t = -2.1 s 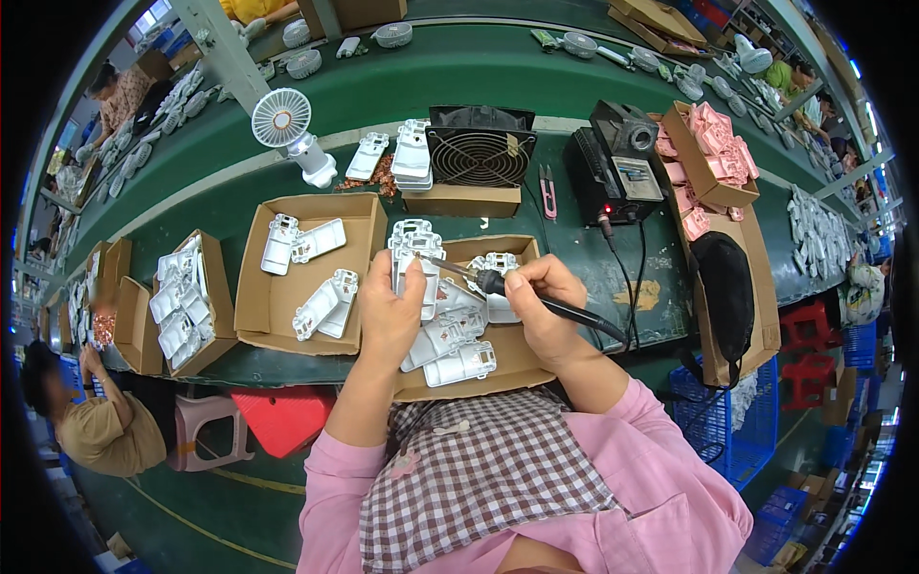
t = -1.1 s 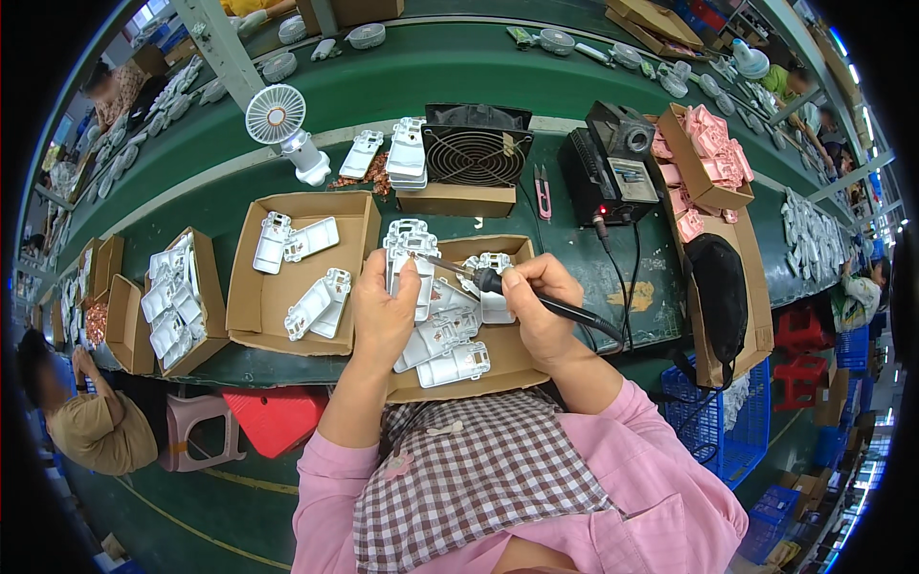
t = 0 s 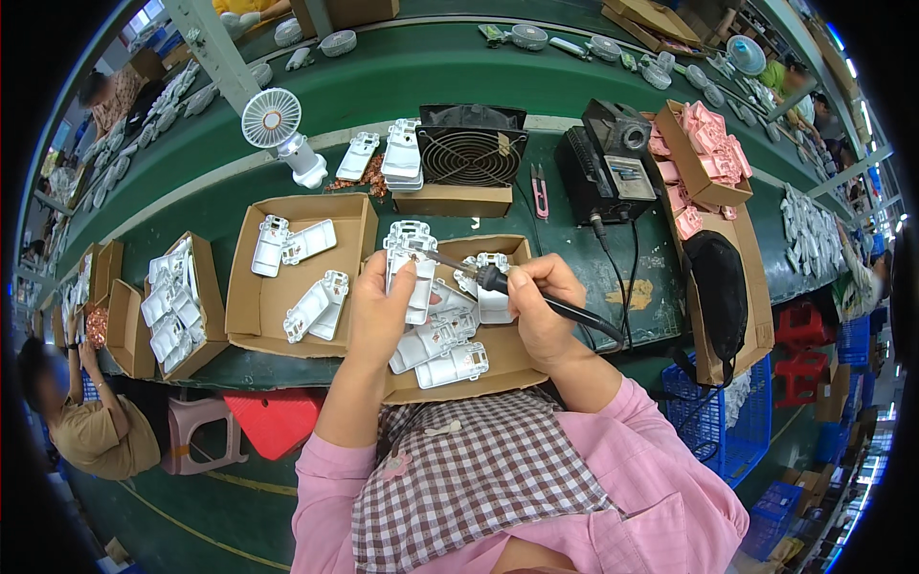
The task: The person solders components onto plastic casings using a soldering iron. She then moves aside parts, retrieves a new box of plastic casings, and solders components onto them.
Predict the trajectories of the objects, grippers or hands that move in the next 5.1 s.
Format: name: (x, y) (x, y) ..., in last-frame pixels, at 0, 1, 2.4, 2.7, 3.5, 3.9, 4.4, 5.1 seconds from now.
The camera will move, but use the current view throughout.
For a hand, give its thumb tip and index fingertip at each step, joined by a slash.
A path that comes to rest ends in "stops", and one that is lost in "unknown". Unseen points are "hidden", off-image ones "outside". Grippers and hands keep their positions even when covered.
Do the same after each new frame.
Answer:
black soldering iron: (517, 288) (524, 290) (523, 286) (518, 286) (518, 282) (518, 278) (526, 279) (544, 273)
small stack of white plastic casings: (411, 267) (403, 266) (396, 265) (391, 262) (391, 259) (391, 262) (400, 265) (413, 262)
left hand: (413, 264)/(416, 260) (411, 265)/(410, 258) (398, 258)/(406, 255) (395, 256)/(401, 255) (392, 254)/(398, 253) (394, 255)/(397, 252) (402, 259)/(407, 257) (413, 257)/(420, 254)
right hand: (510, 276)/(514, 281) (521, 277)/(522, 282) (519, 271)/(519, 275) (509, 270)/(510, 274) (508, 265)/(507, 268) (509, 263)/(509, 269) (521, 261)/(523, 270) (541, 253)/(539, 261)

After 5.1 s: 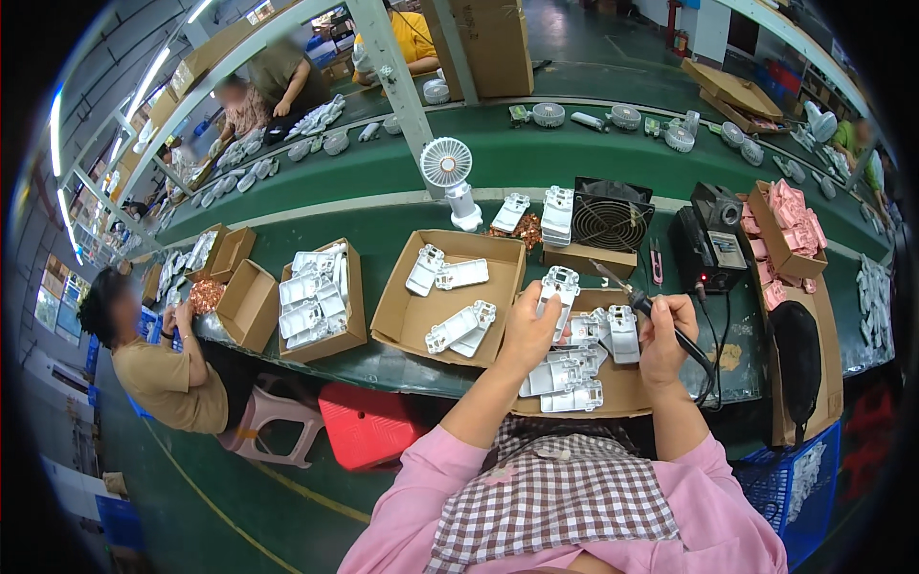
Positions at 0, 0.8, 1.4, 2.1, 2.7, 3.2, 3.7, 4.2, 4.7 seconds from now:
black soldering iron: (661, 319) (656, 321) (654, 325) (641, 331) (637, 332) stops
right hand: (660, 301)/(657, 309) (661, 306)/(658, 314) (654, 312)/(652, 319) (639, 318)/(640, 325) (633, 318)/(635, 326) stops

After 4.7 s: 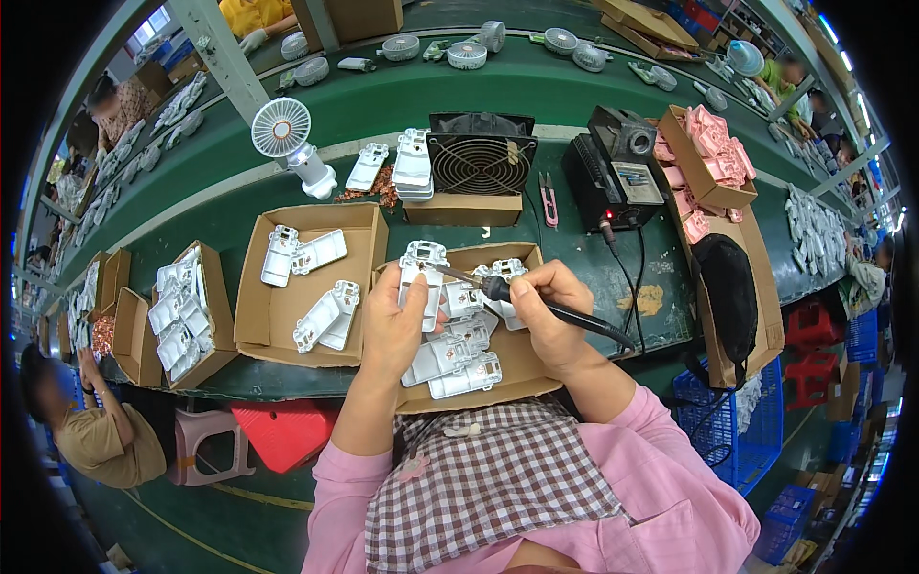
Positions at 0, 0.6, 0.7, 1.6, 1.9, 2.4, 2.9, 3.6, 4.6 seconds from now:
small stack of white plastic casings: (421, 284) (426, 285) (426, 285) (460, 319) stops
white plastic casing: (319, 251) (319, 251) (319, 251) (319, 251) (319, 251) (319, 251) (323, 251) (310, 277) (296, 270)
white plastic casing: (316, 320) (316, 320) (316, 320) (319, 318) (302, 295) (328, 312) (345, 312) stops
left hand: (422, 276)/(431, 274) (428, 280)/(435, 277) (429, 279)/(435, 277) (317, 317)/(316, 304) (293, 299)/(291, 279) (315, 314)/(304, 310) (325, 268)/(321, 235) (301, 282)/(289, 268) (292, 266)/(272, 255)

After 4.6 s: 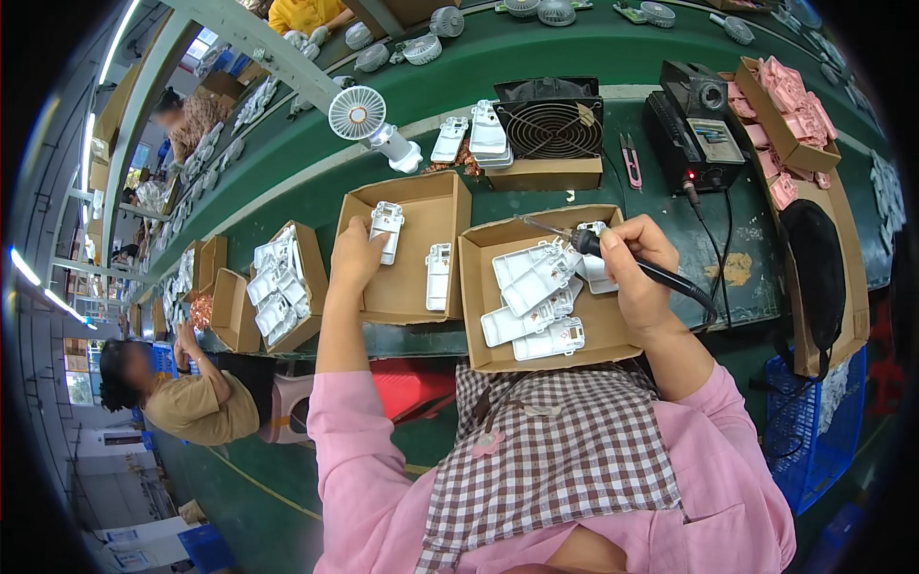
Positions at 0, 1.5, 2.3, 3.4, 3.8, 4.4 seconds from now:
black soldering iron: (613, 253) (627, 254) (610, 271) (610, 267) stops
white plastic casing: (385, 232) (495, 252) (506, 255) stops
white plastic casing: (389, 240) (487, 243) (496, 245) stops
white plastic casing: (438, 276) (477, 237) (486, 238) stops
white plastic casing: (439, 281) (467, 234) (475, 235) stops
left hand: (385, 236)/(365, 228) (510, 253)/(498, 221) (521, 249)/(498, 219) (523, 252)/(500, 219) stops
right hand: (606, 237)/(609, 244) (627, 238)/(631, 241) (602, 255)/(614, 266) (607, 249)/(617, 262) stops

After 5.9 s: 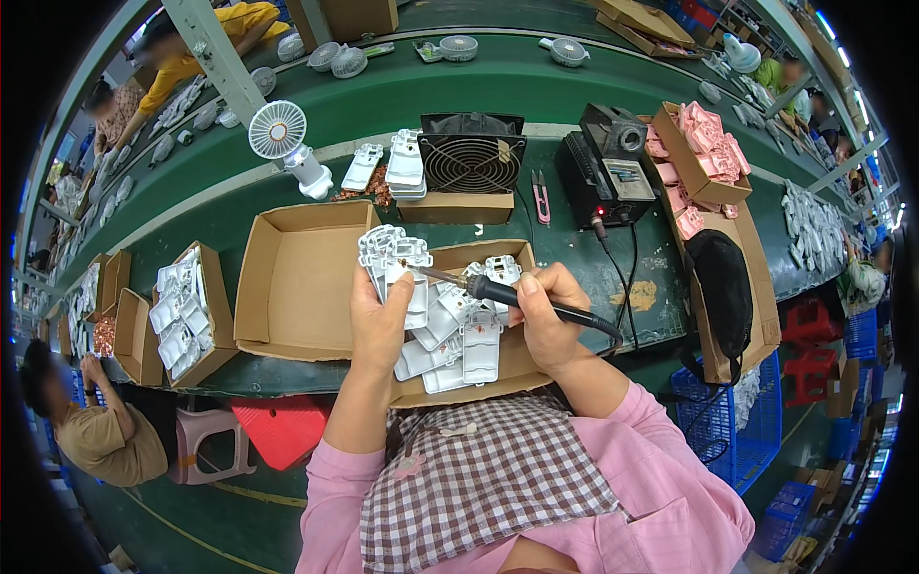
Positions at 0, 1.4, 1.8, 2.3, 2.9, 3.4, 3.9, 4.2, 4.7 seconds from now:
white plastic casing: (409, 283) (416, 285) (427, 290) (463, 323) stops
white plastic casing: (389, 265) (396, 268) (401, 261) (410, 277) (411, 277) (415, 280) (417, 280) (418, 281) (432, 373)
white plastic casing: (373, 263) (382, 266) (388, 262) (394, 271) (394, 271) (399, 274) stops
left hand: (408, 274)/(396, 250) (416, 279)/(402, 251) (412, 266)/(409, 248) (414, 269)/(412, 256) (412, 271)/(414, 259) (417, 274)/(420, 264) unknown
right hand: (524, 280)/(528, 298) (528, 278)/(530, 294) (544, 277)/(545, 293) (526, 275)/(528, 291) (526, 273)/(527, 293) (527, 274)/(531, 290) (525, 274)/(527, 290) (537, 273)/(537, 289) (536, 277)/(535, 292)

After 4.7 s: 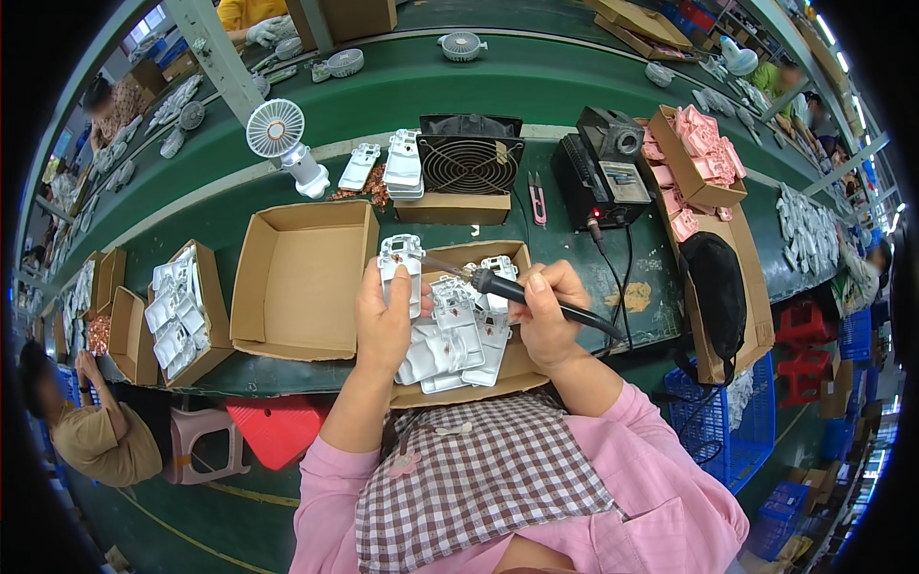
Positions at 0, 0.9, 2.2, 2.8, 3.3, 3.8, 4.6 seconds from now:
black soldering iron: (514, 291) (509, 295) (508, 293) (507, 292) (526, 280) (585, 259) (483, 308)
shallow cardboard box of white casings: (461, 321) (461, 321) (461, 321) (461, 321) (455, 320) (443, 337) (397, 32)
white plastic casing: (401, 276) (402, 283) (408, 285) (412, 285) (402, 301) hidden hidden
left hand: (404, 269)/(410, 265) (405, 269)/(412, 263) (410, 274)/(417, 266) (414, 275)/(420, 263) (380, 347)/(362, 360) (352, 379)/(338, 386) (339, 56)/(347, 64)
right hand: (533, 278)/(532, 293) (521, 283)/(525, 296) (520, 278)/(521, 289) (522, 273)/(526, 293) (550, 265)/(546, 282) (607, 251)/(595, 265) (473, 298)/(486, 300)

